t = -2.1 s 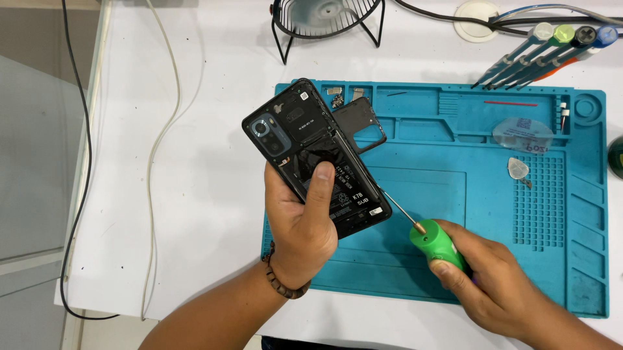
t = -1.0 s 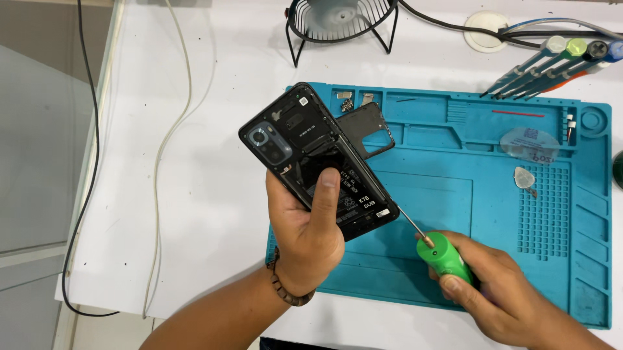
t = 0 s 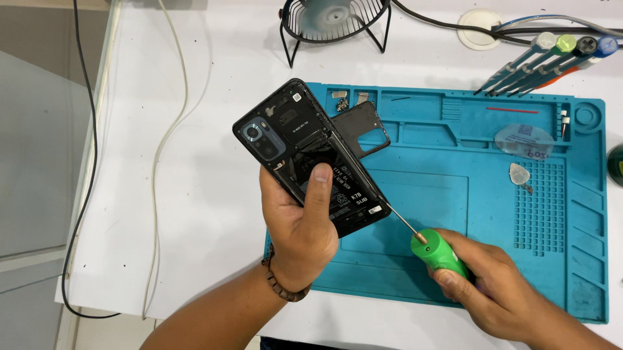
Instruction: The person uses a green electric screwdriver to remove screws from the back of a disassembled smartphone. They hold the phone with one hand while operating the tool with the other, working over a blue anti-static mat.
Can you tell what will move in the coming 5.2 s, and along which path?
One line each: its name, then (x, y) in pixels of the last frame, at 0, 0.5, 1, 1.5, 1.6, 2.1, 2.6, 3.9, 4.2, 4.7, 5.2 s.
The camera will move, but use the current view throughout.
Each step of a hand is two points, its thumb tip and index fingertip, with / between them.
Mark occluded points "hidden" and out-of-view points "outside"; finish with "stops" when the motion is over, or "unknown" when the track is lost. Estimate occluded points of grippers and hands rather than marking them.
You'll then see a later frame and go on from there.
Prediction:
black smartphone with back removed: (311, 160) (310, 159) (313, 161) (322, 163) (323, 164) (333, 168) (339, 172) (325, 176) (329, 173) (327, 172) (331, 177)
left hand: (319, 169)/(301, 137) (317, 168)/(301, 139) (323, 171)/(304, 142) (331, 174)/(311, 138) (332, 174)/(314, 141) (342, 178)/(327, 144) (350, 183)/(335, 145) (343, 191)/(320, 153) (345, 186)/(323, 148) (343, 186)/(317, 145) (352, 192)/(325, 151)

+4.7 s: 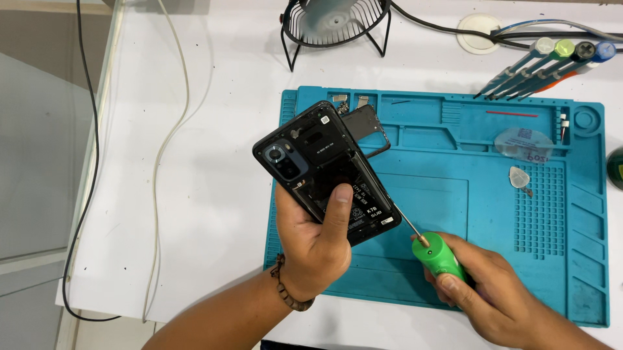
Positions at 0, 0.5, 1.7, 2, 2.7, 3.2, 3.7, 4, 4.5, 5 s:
black smartphone with back removed: (327, 175) (331, 180) (346, 187) (348, 188) (355, 191) (362, 201) (362, 195) (361, 196) (365, 199) (371, 201)
green electric screwdriver: (440, 260) (438, 256) (439, 252) (439, 251) (441, 250) (452, 250) (445, 253) (444, 254) (446, 251) (450, 249)
left hand: (344, 190)/(317, 148) (352, 196)/(325, 154) (363, 201)/(342, 164) (364, 201)/(345, 165) (369, 203)/(353, 165) (376, 215)/(364, 178) (375, 205)/(363, 166) (374, 207)/(363, 167) (378, 210)/(366, 171) (384, 213)/(372, 169)
right hand: (440, 276)/(416, 245) (437, 268)/(418, 257) (435, 266)/(417, 240) (436, 264)/(418, 235) (438, 262)/(420, 234) (457, 262)/(424, 234) (446, 265)/(423, 254) (444, 266)/(422, 249) (446, 261)/(427, 256) (450, 259)/(427, 242)

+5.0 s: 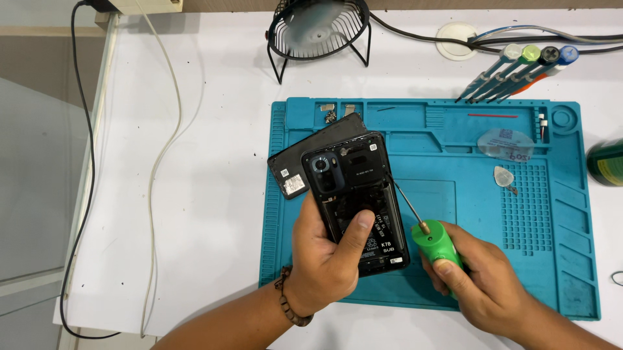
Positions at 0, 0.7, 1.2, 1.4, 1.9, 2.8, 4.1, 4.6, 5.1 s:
black smartphone with back removed: (355, 205) (366, 208) (372, 210) (373, 211) (368, 194) (366, 209) (351, 201) (354, 202) (355, 205)
green electric screwdriver: (437, 249) (445, 244) (451, 239) (451, 237) (468, 232) (472, 227) stops
left hand: (368, 217)/(356, 175) (375, 216)/(374, 181) (382, 219)/(381, 186) (384, 219)/(383, 185) (374, 203)/(376, 167) (372, 197)/(369, 164) (360, 199)/(355, 178) (362, 200)/(358, 182) (366, 203)/(361, 185)
right hand: (437, 259)/(416, 244) (445, 252)/(422, 230) (450, 250)/(427, 228) (452, 248)/(431, 226) (468, 243)/(446, 212) (464, 247)/(458, 206) (463, 244)/(457, 205) (461, 245)/(454, 205) (458, 246)/(452, 206)

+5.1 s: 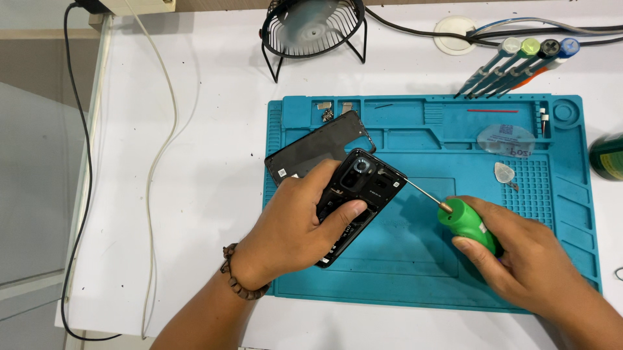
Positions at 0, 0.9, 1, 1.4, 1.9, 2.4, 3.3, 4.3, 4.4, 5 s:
black smartphone with back removed: (351, 206) (361, 213) (361, 214) (364, 217) (364, 220) (360, 228) (362, 235) stops
green electric screwdriver: (468, 225) (463, 226) (462, 226) (460, 227) (459, 228) (481, 223) outside (435, 343) stops
left hand: (362, 204)/(358, 185) (372, 216)/(368, 187) (372, 217)/(369, 188) (376, 220)/(367, 199) (378, 223)/(366, 207) (382, 235)/(378, 196) (418, 281)/(410, 312) (447, 290)/(421, 309) (447, 292)/(421, 307) (450, 289)/(425, 305)
right hand: (458, 245)/(451, 204) (453, 245)/(448, 203) (454, 245)/(448, 203) (452, 245)/(447, 203) (450, 246)/(445, 202) (486, 226)/(451, 197) (433, 303)/(423, 299) (448, 249)/(447, 257) (447, 248)/(443, 255) (450, 235)/(447, 243)

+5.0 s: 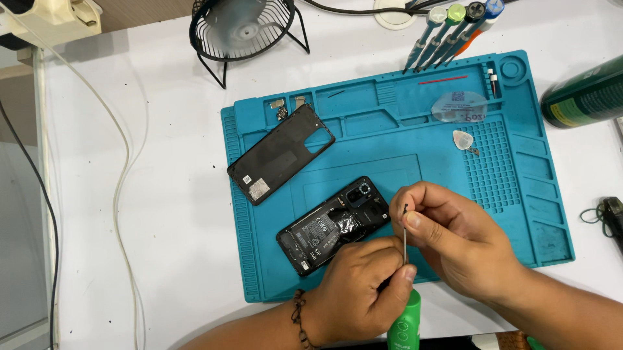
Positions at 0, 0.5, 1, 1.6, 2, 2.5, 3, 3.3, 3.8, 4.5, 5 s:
left hand: (411, 269)/(391, 288) (418, 274)/(395, 295) (419, 270)/(422, 292) (419, 268)/(421, 291) (418, 268)/(420, 288) (414, 266)/(417, 286) (415, 268)/(416, 286) (418, 269)/(418, 291) (415, 270)/(415, 287) (417, 270)/(423, 288) (413, 270)/(418, 288)
right hand: (407, 215)/(405, 223) (454, 170)/(454, 177) (536, 126)/(536, 125) (541, 123)/(537, 112) (514, 129)/(502, 117) (411, 234)/(414, 235) (411, 225)/(418, 230) (418, 211)/(417, 219) (409, 235)/(400, 229) (417, 224)/(417, 231) (410, 235)/(415, 238)

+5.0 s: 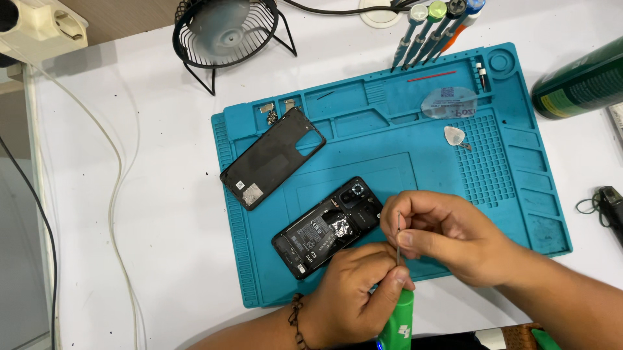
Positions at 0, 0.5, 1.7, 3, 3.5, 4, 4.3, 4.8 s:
black smartphone with back removed: (329, 227) (329, 227) (329, 227) (329, 227) (329, 227) (328, 243) stops
green electric screwdriver: (398, 318) (402, 321) (401, 324) (441, 169) (458, 246) (487, 280) (482, 283) (470, 275)
right hand: (399, 235)/(404, 237) (407, 225)/(408, 233) (509, 128)/(534, 142) (426, 177)/(413, 155) (451, 268)/(452, 221) (478, 298)/(484, 262) (474, 297)/(480, 263) (460, 290)/(472, 254)

